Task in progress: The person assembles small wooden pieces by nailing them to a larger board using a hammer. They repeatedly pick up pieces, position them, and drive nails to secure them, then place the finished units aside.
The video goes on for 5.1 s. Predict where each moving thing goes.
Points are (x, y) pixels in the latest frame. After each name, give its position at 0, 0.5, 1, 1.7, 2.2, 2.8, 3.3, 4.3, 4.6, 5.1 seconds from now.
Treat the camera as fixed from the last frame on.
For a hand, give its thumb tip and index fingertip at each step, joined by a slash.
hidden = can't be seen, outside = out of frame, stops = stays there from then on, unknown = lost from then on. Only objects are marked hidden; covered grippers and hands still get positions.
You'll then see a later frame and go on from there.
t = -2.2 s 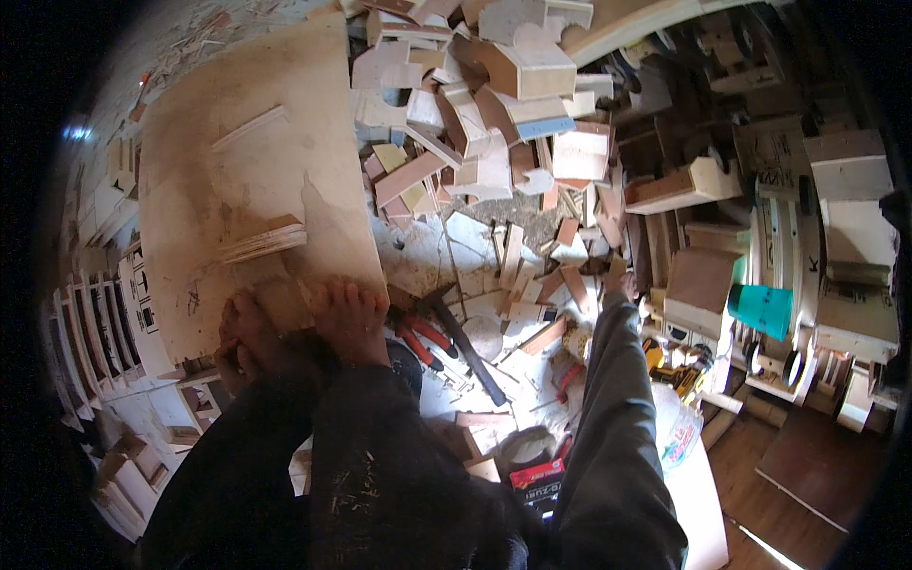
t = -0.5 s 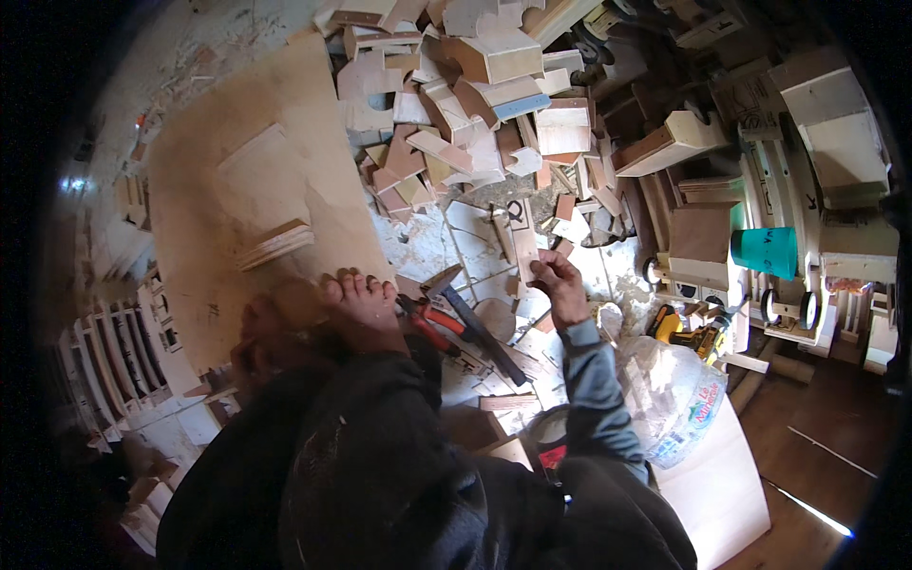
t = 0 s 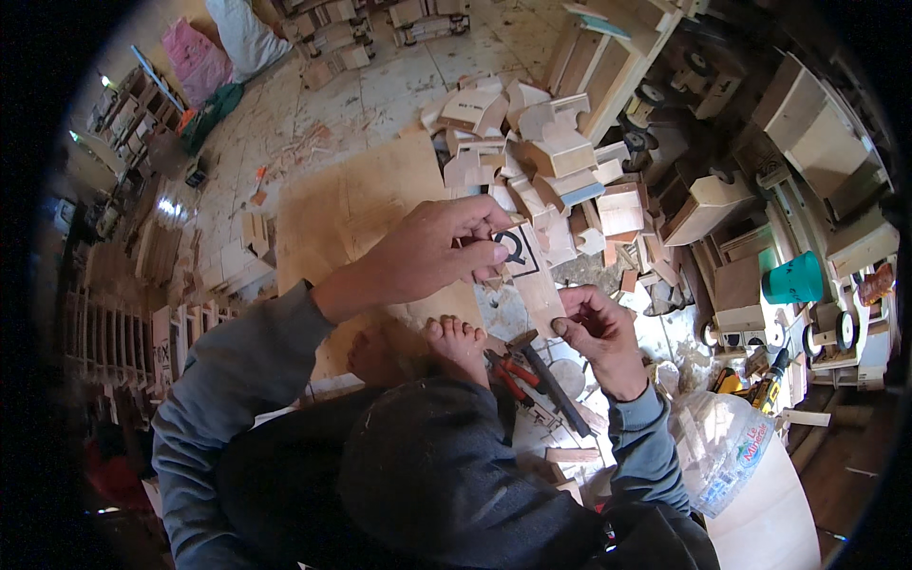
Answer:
wood strip with black Q-shaped mark: (530, 278) (566, 287) (554, 297) (559, 429) stops
plain wood strip with nail holes: hidden hidden hidden hidden (582, 318) (546, 345) (596, 341) stops
pale wood strip with black line print: hidden hidden hidden hidden hidden hidden hidden (538, 281) (529, 273) (524, 245)
left hand: (492, 251)/(498, 237) (491, 246)/(510, 216) (466, 239)/(480, 213) (439, 264)/(450, 252) (511, 304)/(517, 278) (512, 280)/(516, 272) (486, 281)/(495, 273) (496, 266)/(504, 259) (485, 265)/(490, 261) (480, 245)/(474, 240)
right hand: (561, 322)/(554, 302) (575, 331)/(598, 281) (588, 340)/(589, 312) (615, 364)/(619, 342) (591, 346)/(578, 349) (577, 376)/(569, 371) (590, 361)/(607, 356) (657, 379)/(668, 362) (658, 382)/(666, 367) (694, 389)/(696, 377)

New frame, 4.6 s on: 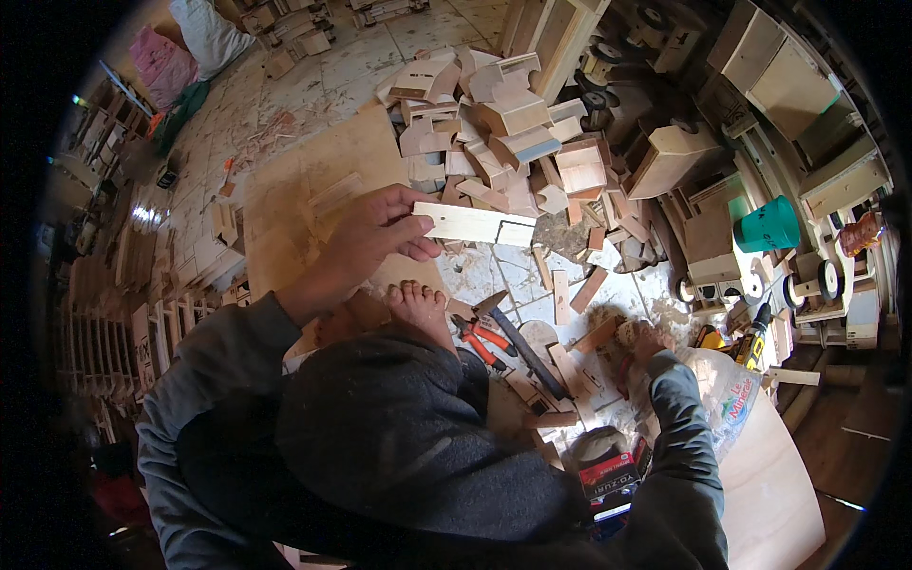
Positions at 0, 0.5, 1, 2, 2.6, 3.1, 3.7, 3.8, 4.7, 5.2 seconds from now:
plywood panel with printed shipping symbols: hidden hidden hidden hidden hidden hidden (224, 343) (224, 343) (217, 263) (279, 259)
pale wood strip with black line print: (475, 224) (464, 194) (492, 158) (491, 166) (434, 155) (422, 146) (415, 254) (432, 229) (448, 203) (457, 207)
flat glue spreader stick: hidden (660, 332) (624, 244) (456, 220) (652, 323) hidden hidden hidden hidden hidden
left hand: (427, 218)/(435, 215) (419, 197)/(414, 194) (426, 183)/(415, 172) (428, 195)/(422, 178) (380, 174)/(364, 170) (366, 173)/(363, 165) (317, 299)/(314, 292) (270, 330)/(249, 331) (195, 327)/(225, 277) (272, 305)/(278, 296)
right hand: (635, 342)/(643, 326) (672, 346)/(673, 334) (637, 332)/(647, 281) (515, 309)/(512, 248) (663, 337)/(665, 325) (636, 313)/(645, 296) (442, 240)/(443, 249) (461, 220)/(458, 222) (480, 220)/(478, 216) (486, 222)/(488, 219)

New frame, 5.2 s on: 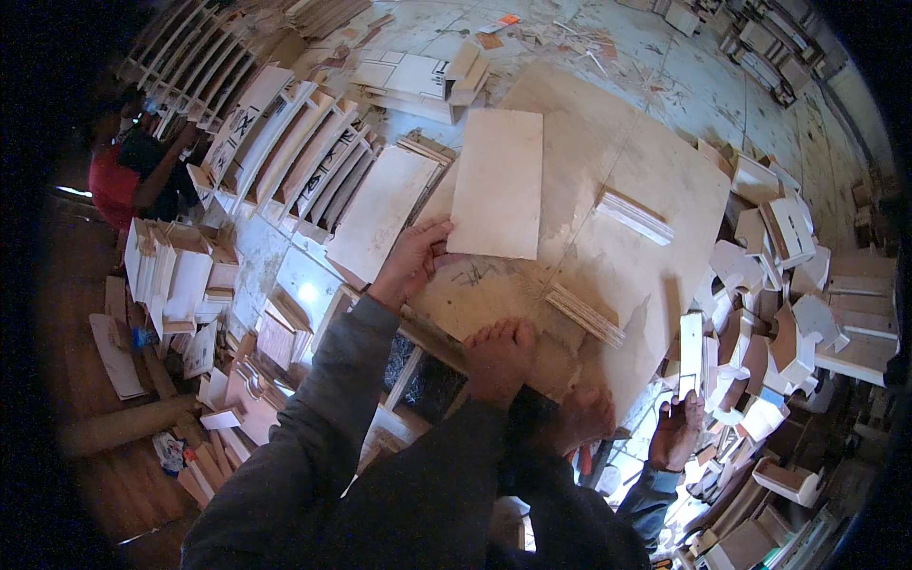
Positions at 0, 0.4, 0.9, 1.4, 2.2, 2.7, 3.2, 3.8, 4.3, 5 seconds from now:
hammer with blue handle: hidden hidden hidden hidden hidden hidden hidden hidden (630, 469) (661, 371)
plywood panel with printed shipping symbols: (497, 182) (480, 150) (513, 193) (604, 193) (620, 250) (619, 250) (622, 246) (622, 246) (622, 246) (621, 238)
pale wood strip with black line print: (691, 355) (688, 352) (670, 340) (604, 311) (577, 321) hidden hidden hidden hidden hidden
small nail: hidden hidden hidden hidden hidden hidden (440, 242) (511, 254) (579, 268) (631, 311)
left hand: (446, 225)/(461, 221) (460, 220)/(452, 201) (489, 219)/(460, 178) (549, 191)/(550, 192) (539, 305)/(563, 265) (540, 302)/(565, 274) (451, 251)/(450, 241) (445, 226)/(445, 216) (568, 271)/(576, 259) (623, 319)/(631, 299)
right hand: (695, 400)/(695, 395) (692, 396)/(695, 392) (682, 382)/(683, 374) (639, 341)/(642, 328) (613, 350)/(634, 316) (621, 343)/(633, 320) (650, 403)/(662, 391) (581, 465)/(602, 458) (607, 489)/(624, 473) (645, 428)/(673, 386)

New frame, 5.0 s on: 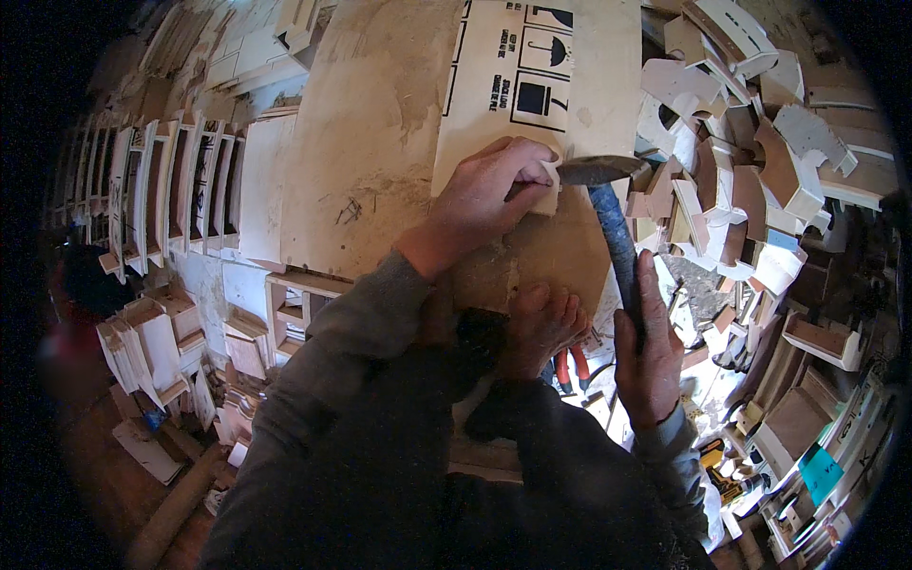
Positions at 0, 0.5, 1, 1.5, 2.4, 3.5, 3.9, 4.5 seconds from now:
hammer with blue handle: (616, 239) (609, 244) (597, 243) (590, 247) (582, 264) (608, 238) (598, 237) (605, 232)
small nail: hidden hidden hidden hidden (546, 190) (549, 169) (547, 171) hidden
left hand: (545, 187)/(545, 159) (538, 200)/(543, 163) (496, 208)/(518, 168) (493, 207)/(519, 167) (537, 189)/(540, 181) (539, 182)/(545, 162) (538, 181)/(548, 159) (526, 170)/(547, 136)
right hand: (625, 318)/(642, 254) (629, 322)/(646, 258) (609, 293)/(623, 243) (594, 303)/(612, 252) (587, 330)/(609, 279) (613, 330)/(623, 265) (627, 330)/(636, 264) (626, 322)/(636, 258)

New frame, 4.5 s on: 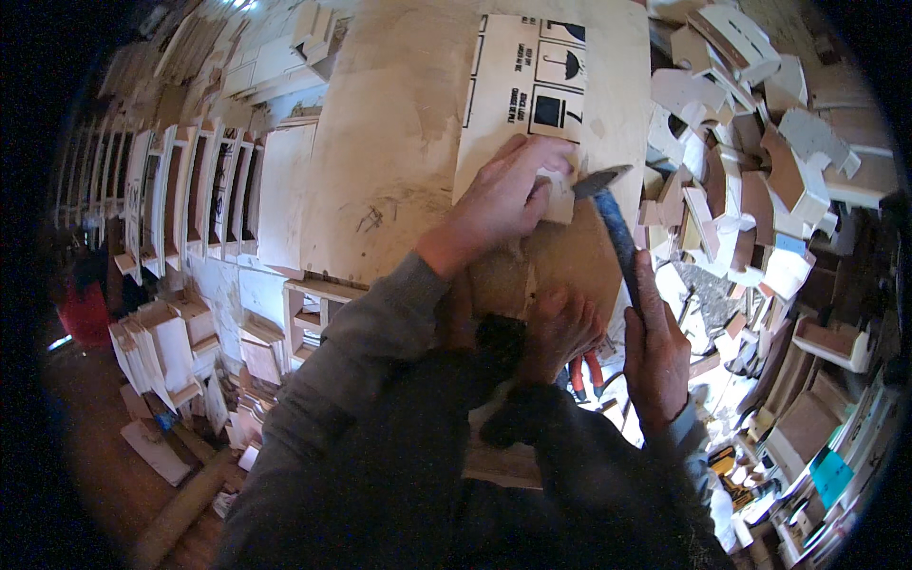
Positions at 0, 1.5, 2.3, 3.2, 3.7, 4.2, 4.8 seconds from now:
hammer with blue handle: (618, 239) (663, 271) (563, 236) (578, 224) (540, 201) (529, 222) (593, 233)
left hand: (542, 180)/(562, 147) (386, 211)/(379, 208) (464, 176)/(466, 164) (480, 212)/(475, 166) (480, 214)/(481, 175) (482, 216)/(482, 180) (483, 216)/(488, 175)
right hand: (639, 328)/(648, 264) (658, 320)/(701, 282) (596, 293)/(619, 240) (615, 299)/(628, 237) (602, 288)/(589, 212) (604, 297)/(596, 228) (607, 295)/(634, 230)

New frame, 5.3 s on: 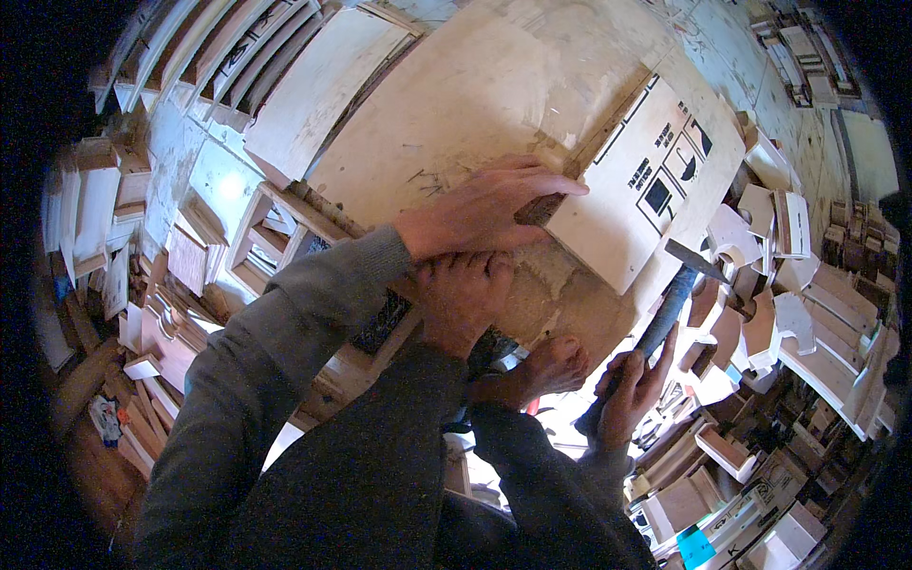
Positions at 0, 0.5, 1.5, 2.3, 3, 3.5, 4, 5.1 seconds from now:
hammer with blue handle: (661, 322) (627, 334) (627, 334) (627, 334) (676, 311) (618, 262) (658, 292) (693, 313)
plywood panel with printed shipping symbols: (637, 182) (668, 178) (658, 176) (638, 175) stops
pale wood strip with black line print: hidden (651, 221) (636, 234) (580, 249) hidden hidden hidden hidden
small nail: hidden hidden hidden (434, 178) (583, 198) (570, 190) (573, 193) hidden
left hand: (542, 237)/(578, 189) (629, 168)/(645, 140) (604, 197)/(601, 184) (418, 168)/(417, 156) (575, 201)/(583, 190) (567, 195)/(572, 173) (570, 144)/(562, 131) (593, 178)/(579, 156)
right hand: (642, 352)/(671, 327) (686, 289)/(721, 249) (665, 285)/(679, 248) (618, 322)/(663, 302) (636, 350)/(661, 324) (603, 350)/(623, 292) (620, 360)/(654, 309) (625, 360)/(675, 325)

